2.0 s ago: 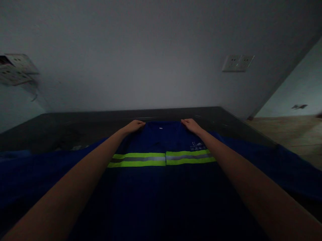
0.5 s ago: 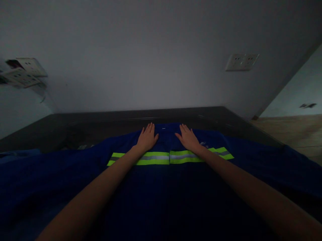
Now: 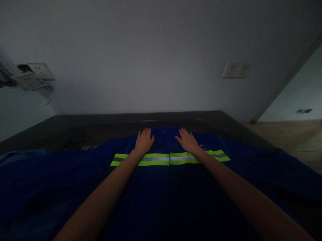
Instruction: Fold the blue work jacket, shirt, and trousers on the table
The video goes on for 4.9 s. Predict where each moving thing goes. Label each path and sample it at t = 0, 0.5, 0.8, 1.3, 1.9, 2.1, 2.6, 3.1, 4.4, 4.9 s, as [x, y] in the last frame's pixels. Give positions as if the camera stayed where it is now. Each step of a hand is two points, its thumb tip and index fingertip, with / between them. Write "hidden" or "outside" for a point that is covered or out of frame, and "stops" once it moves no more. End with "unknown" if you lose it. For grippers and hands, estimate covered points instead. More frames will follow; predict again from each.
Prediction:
left hand: [153, 136]/[151, 129] [162, 146]/[167, 141] [163, 158]/[168, 150] [164, 160]/[169, 149] [165, 159]/[170, 150] [164, 158]/[169, 148] [167, 161]/[172, 157] [166, 159]/[172, 149] unknown
right hand: [175, 137]/[179, 130] [171, 151]/[168, 144] [173, 158]/[170, 148] [172, 162]/[169, 150] [173, 161]/[168, 152] [174, 160]/[172, 149] [181, 213]/[176, 188] [181, 222]/[173, 193] [103, 174]/[115, 159] [93, 182]/[108, 161]

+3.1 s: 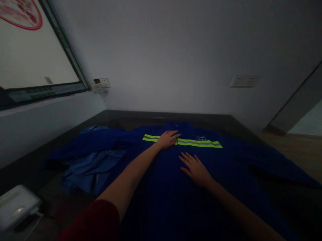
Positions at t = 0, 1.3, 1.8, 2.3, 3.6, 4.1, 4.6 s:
dark blue work jacket with reflective stripe: [177, 171] hidden hidden [172, 166] [176, 174] [176, 175] [173, 176]
right hand: [181, 169]/[178, 157] [139, 142]/[144, 137] [135, 145]/[141, 138] [147, 131]/[151, 127] [204, 144]/[204, 141] [213, 154]/[212, 152] [216, 155]/[217, 148]

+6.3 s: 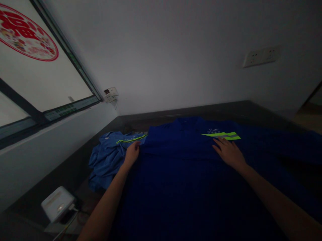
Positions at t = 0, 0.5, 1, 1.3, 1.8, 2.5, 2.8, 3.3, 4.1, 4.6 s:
left hand: [139, 146]/[142, 143] [158, 134]/[156, 130] [157, 132]/[156, 128] [152, 128]/[154, 125] [147, 133]/[150, 131] [161, 141]/[163, 134] [169, 144]/[177, 141] [193, 153]/[197, 143] stops
right hand: [213, 146]/[214, 140] [214, 146]/[214, 140] [228, 138]/[230, 138] [228, 143]/[233, 141] [231, 149]/[233, 145] [234, 162]/[229, 154] [235, 143]/[235, 143] [210, 156]/[209, 145] [210, 157]/[211, 142] [213, 156]/[213, 145]

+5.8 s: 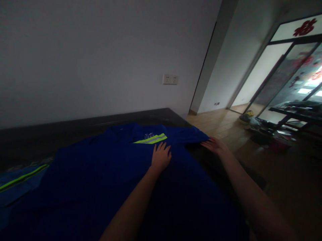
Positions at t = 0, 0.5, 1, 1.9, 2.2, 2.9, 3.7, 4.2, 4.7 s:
dark blue work jacket with reflective stripe: [137, 182] [135, 181] [137, 176] [137, 190] [137, 184] [139, 174] [136, 186] [134, 184] [137, 178]
left hand: [170, 152]/[171, 146] [170, 152]/[171, 146] [169, 152]/[171, 145] [143, 150]/[141, 150] [147, 138]/[146, 136] [161, 137]/[160, 134] [42, 184]/[72, 181] [70, 198]/[78, 183] unknown
right hand: [208, 138]/[206, 137] [204, 129]/[200, 128] [198, 121]/[197, 118] [168, 170]/[166, 170] [179, 147]/[175, 145] [175, 150]/[174, 144] [171, 156]/[167, 150] [187, 146]/[183, 143] [184, 147]/[179, 145]

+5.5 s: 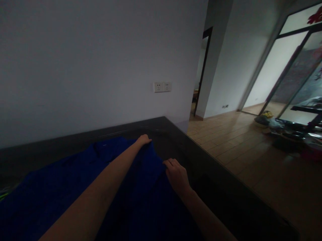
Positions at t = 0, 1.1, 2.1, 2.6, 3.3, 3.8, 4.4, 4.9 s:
dark blue work jacket with reflective stripe: [117, 194] [116, 190] [105, 209] [102, 212] [101, 213] outside outside outside
left hand: [151, 140]/[148, 141] [152, 136]/[153, 134] [157, 152]/[155, 144] [155, 148]/[153, 143] [152, 147]/[152, 143] [131, 172]/[139, 165] outside [0, 232]/[11, 228]
right hand: [168, 167]/[163, 166] [172, 165]/[168, 165] [176, 160]/[169, 149] [153, 185]/[156, 168] [150, 181]/[153, 167] [150, 181]/[152, 167] [147, 172]/[148, 161] [141, 153]/[145, 145]

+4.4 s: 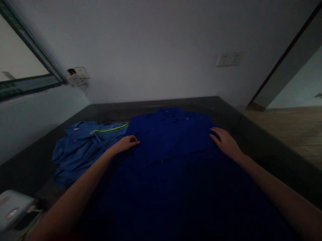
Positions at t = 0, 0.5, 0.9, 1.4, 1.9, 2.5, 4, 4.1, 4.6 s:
dark blue work jacket with reflective stripe: [170, 167] [165, 160] [163, 157] [164, 161] [164, 161] [164, 161] [165, 162] stops
left hand: [138, 142]/[137, 143] [140, 136]/[139, 137] [137, 134]/[135, 135] [147, 148]/[155, 143] [145, 149]/[156, 146] [149, 145]/[153, 141] [151, 149]/[154, 140] unknown
right hand: [210, 135]/[209, 129] [198, 123]/[201, 119] [198, 121]/[201, 118] [200, 124]/[200, 120] [202, 126]/[202, 122] [212, 116]/[211, 114] [226, 137]/[228, 140] [227, 137]/[228, 140] [223, 130]/[226, 136]

